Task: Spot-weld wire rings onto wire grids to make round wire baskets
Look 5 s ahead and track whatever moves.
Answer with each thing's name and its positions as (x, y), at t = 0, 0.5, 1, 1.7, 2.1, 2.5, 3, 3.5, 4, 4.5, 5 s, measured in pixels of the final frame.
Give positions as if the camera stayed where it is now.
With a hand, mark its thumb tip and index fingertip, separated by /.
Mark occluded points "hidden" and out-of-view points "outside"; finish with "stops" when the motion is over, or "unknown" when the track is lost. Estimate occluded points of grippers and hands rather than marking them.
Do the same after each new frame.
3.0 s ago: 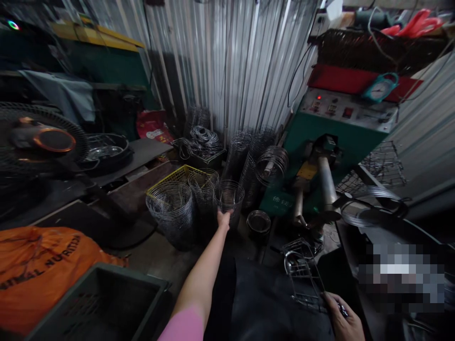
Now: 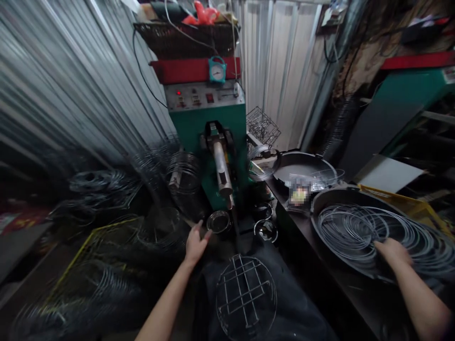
plain wire ring: hidden (350, 233) (349, 232) (345, 235) (257, 282) (246, 296) (246, 294) (246, 298) stops
wire ring with two crossbars: hidden hidden (182, 191) (160, 193) (168, 280) (202, 316) (204, 311) (203, 311) (201, 310) (203, 311) (184, 263)
left hand: (209, 231)/(202, 221) (202, 199)/(195, 194) (197, 204)/(194, 200) (160, 192)/(154, 184) (188, 266)/(189, 262) (215, 287)/(216, 278) (220, 292)/(216, 278) unknown

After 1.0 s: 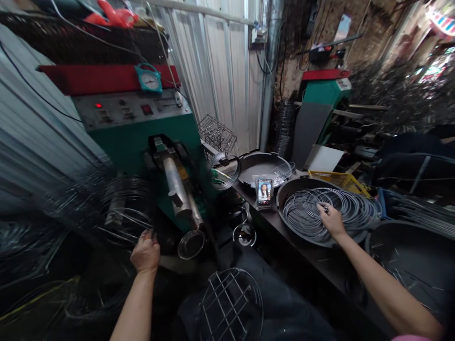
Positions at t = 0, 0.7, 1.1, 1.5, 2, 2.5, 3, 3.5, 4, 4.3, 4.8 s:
round wire grid basket frame: (231, 305) (231, 305) (231, 305) (231, 305) (231, 305) (231, 305) (231, 315) (232, 321) stops
plain wire ring: (307, 214) (303, 220) (237, 300) (231, 318) (231, 315) (232, 319) (232, 321) (233, 326) (233, 322) stops
wire ring with two crossbars: (129, 224) (89, 239) outside outside outside outside outside outside (140, 322) (212, 283) (226, 302)
left hand: (154, 235)/(151, 230) (86, 238)/(75, 229) (152, 319)/(154, 311) (195, 325)/(196, 313) (203, 327)/(196, 311) unknown
right hand: (318, 206)/(316, 204) (316, 209)/(309, 201) (253, 250)/(248, 247) (246, 272)/(243, 267) (247, 272)/(240, 268) (248, 278)/(241, 269) (252, 289)/(245, 273) (253, 290)/(244, 276) (254, 274)/(247, 266) (245, 290)/(236, 286) (248, 270)/(240, 267)

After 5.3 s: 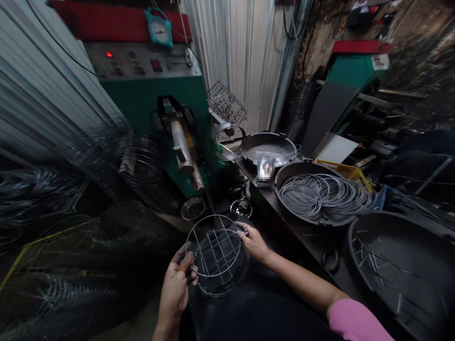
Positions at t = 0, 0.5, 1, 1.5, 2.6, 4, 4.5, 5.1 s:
wire ring with two crossbars: (213, 246) (216, 252) (218, 254) (219, 258) (220, 260) hidden hidden (219, 256)
plain wire ring: hidden hidden hidden hidden hidden (228, 149) (232, 147) (261, 155)
left hand: (194, 253)/(190, 243) (199, 258)/(195, 247) (196, 258)/(195, 248) (198, 256)/(196, 247) (211, 278)/(191, 260) unknown
right hand: (237, 231)/(232, 224) (237, 237)/(231, 228) (238, 240)/(231, 230) (238, 242)/(232, 234) (239, 242)/(233, 234) (234, 166)/(234, 167) (237, 168)/(239, 169) (240, 163)/(240, 162)

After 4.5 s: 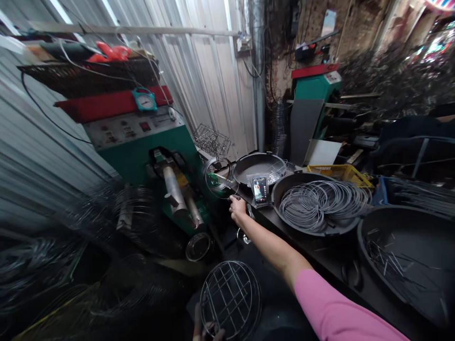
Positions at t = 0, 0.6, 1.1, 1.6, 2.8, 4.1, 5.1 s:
plain wire ring: (221, 178) (248, 180) (223, 301) (226, 298) stops
right hand: (230, 196)/(232, 197) (231, 193)/(230, 192) (234, 271)/(230, 266) (240, 264)/(235, 262) (245, 276)/(239, 264) (238, 251)/(240, 253) (240, 267)/(244, 269)

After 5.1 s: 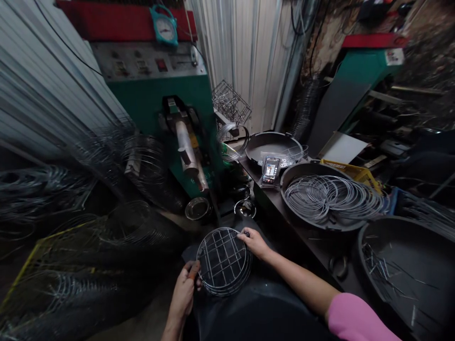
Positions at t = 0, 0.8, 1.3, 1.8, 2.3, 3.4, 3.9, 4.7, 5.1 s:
round wire grid basket frame: (224, 260) (224, 261) (224, 262) (218, 276) (216, 304) (217, 283) (215, 284) (218, 214) (219, 216)
plain wire ring: (224, 262) (224, 263) (224, 263) (218, 277) (216, 306) (217, 284) (215, 285) (218, 215) (219, 217)
wire ring with two crossbars: (223, 259) (223, 259) (224, 260) (219, 274) (217, 301) (218, 280) (216, 281) (218, 213) (219, 215)
plain wire ring: (223, 258) (223, 259) (224, 260) (219, 273) (217, 300) (218, 279) (216, 280) (218, 212) (219, 214)
left hand: (201, 262)/(199, 268) (197, 263)/(195, 264) (226, 222)/(224, 232) (213, 244)/(214, 241) (205, 277)/(209, 259) (201, 264)/(207, 250) (200, 271)/(204, 254) (215, 225)/(207, 206) (217, 227)/(212, 209)
right hand: (238, 236)/(241, 239) (246, 219)/(245, 221) (251, 214)/(251, 213) (251, 231)/(251, 227) (258, 255)/(257, 252) (261, 232)/(258, 231) (261, 235)/(257, 233) (234, 225)/(232, 216) (227, 218)/(223, 217)

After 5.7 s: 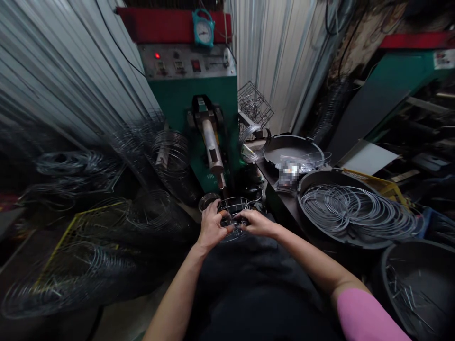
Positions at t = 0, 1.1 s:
right hand: (239, 226)/(232, 220) (234, 218)/(229, 217)

